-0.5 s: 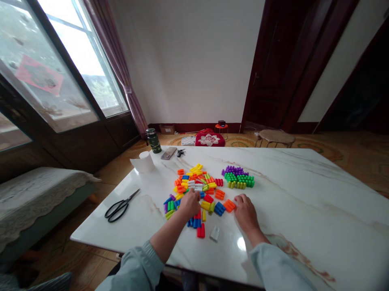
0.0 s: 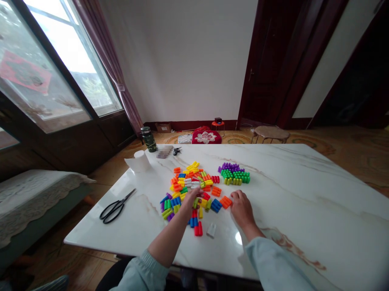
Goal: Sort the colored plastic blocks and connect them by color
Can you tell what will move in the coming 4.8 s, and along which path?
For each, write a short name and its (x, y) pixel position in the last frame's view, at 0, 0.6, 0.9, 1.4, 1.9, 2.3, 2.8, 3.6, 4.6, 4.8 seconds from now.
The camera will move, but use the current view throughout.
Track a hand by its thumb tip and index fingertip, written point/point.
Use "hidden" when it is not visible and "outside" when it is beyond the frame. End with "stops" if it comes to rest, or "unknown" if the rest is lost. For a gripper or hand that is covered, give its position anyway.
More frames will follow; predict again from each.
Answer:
lime green block: hidden hidden hidden hidden hidden (208, 182) (214, 194) (216, 197) stops
left hand: (203, 189)/(203, 193) (202, 185)/(201, 182) (203, 174)/(207, 171) (204, 177)/(207, 176) (203, 177)/(203, 175) (201, 175)/(200, 178) (210, 191)/(209, 193) (204, 227)/(201, 202) (203, 223)/(199, 203) (203, 224)/(201, 202)
right hand: (235, 201)/(231, 198) (235, 201)/(230, 200) (234, 200)/(231, 200) (234, 199)/(230, 200) (235, 200)/(231, 200) (236, 201)/(231, 200) (235, 200)/(231, 199) (236, 200)/(231, 199) (194, 184)/(192, 185) (207, 183)/(203, 180)

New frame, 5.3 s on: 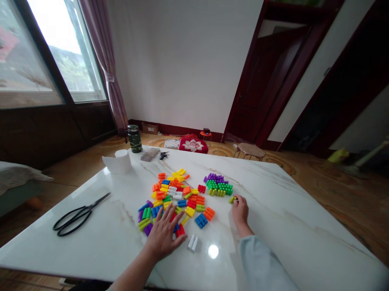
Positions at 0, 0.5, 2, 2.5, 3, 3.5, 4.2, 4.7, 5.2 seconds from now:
lime green block: (232, 200) (231, 195) (226, 193) stops
lime green block: (200, 208) (200, 208) (199, 207) (202, 200) (237, 199) (235, 194) stops
right hand: (236, 201)/(233, 198) (231, 196)/(232, 194) (202, 210)/(200, 204) (204, 201)/(202, 201) (237, 201)/(236, 199) (237, 197)/(236, 190) (235, 198)/(234, 191) (220, 197)/(218, 194) (187, 193)/(182, 192)

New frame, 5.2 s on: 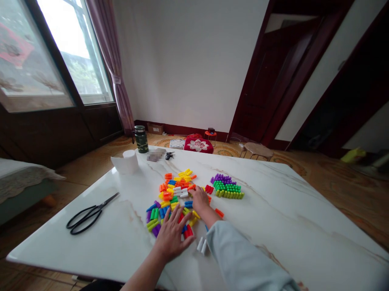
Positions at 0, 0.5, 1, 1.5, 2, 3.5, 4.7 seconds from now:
lime green block: (193, 195) (191, 195) (190, 194) (194, 193) (240, 206) (222, 195) (221, 194)
right hand: (194, 194)/(189, 192) (191, 194)/(188, 191) (188, 198)/(188, 192) (194, 195)/(193, 188) (239, 208)/(239, 202) (230, 198)/(230, 197) (226, 181)/(223, 181)

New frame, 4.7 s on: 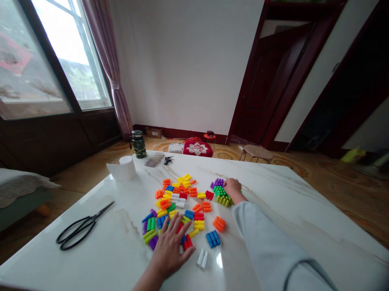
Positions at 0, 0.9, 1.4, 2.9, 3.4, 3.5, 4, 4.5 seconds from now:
orange three-peg block: (219, 224) (219, 224) (219, 224) (226, 234) (227, 225) (227, 224) (226, 228) (224, 240)
left hand: (191, 247)/(192, 221) (191, 248)/(192, 222) (191, 246)/(192, 222) (192, 247)/(192, 222) (192, 246)/(192, 222) (192, 247)/(192, 222) (193, 248)/(191, 222) (180, 237)/(191, 229)
right hand: (227, 186)/(223, 186) (227, 183)/(225, 183) (234, 222)/(233, 218) (226, 234)/(222, 227) (226, 225)/(221, 219) (226, 224)/(222, 218) (224, 228)/(221, 220) (223, 237)/(220, 229)

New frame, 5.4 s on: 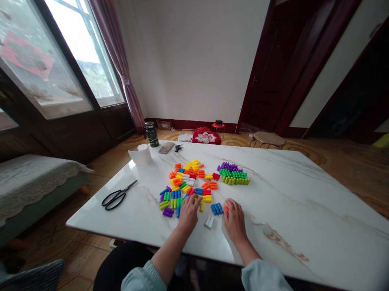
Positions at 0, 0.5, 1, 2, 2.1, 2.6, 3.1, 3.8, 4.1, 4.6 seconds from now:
lime green block: (198, 199) (198, 196) (221, 210) (222, 207) (222, 208) (222, 207) (232, 204) (238, 184) stops
lime green block: (164, 205) (164, 205) (164, 205) hidden hidden (186, 183) (207, 193) (208, 192) (208, 192) (211, 190)
left hand: (193, 207)/(202, 199) (201, 203)/(205, 202) (217, 212)/(223, 209) (178, 204)/(178, 196) (179, 203)/(179, 196) (184, 191)/(190, 186) (207, 205)/(210, 194) (206, 204)/(210, 194) (206, 204)/(211, 193) (207, 204)/(214, 193)
right hand: (227, 208)/(224, 202) (223, 208)/(225, 198) (223, 212)/(220, 207) (222, 210)/(221, 206) (222, 210)/(221, 206) (223, 210)/(221, 207) (232, 207)/(232, 204) (243, 186)/(241, 179) (242, 185)/(242, 178) (225, 190)/(223, 186)

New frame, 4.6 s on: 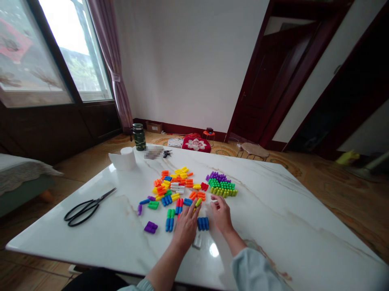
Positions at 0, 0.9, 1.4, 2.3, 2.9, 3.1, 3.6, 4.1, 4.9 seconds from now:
lime green block: (198, 202) (236, 204) (235, 201) (231, 196) stops
lime green block: hidden hidden hidden hidden hidden (183, 227) (184, 223) (181, 225) (243, 203)
left hand: (193, 217)/(201, 204) (191, 219)/(201, 206) (191, 218)/(201, 206) (195, 218)/(198, 204) (189, 218)/(190, 205) (187, 236)/(183, 214) (186, 225)/(186, 206) (184, 227)/(186, 206) (187, 223)/(186, 206)
right hand: (213, 202)/(211, 197) (235, 207)/(234, 200) (240, 201)/(236, 200) (232, 200)/(231, 196) (191, 224)/(189, 222) (193, 224)/(190, 217) (193, 224)/(190, 214) (182, 225)/(179, 224) (248, 203)/(246, 202)

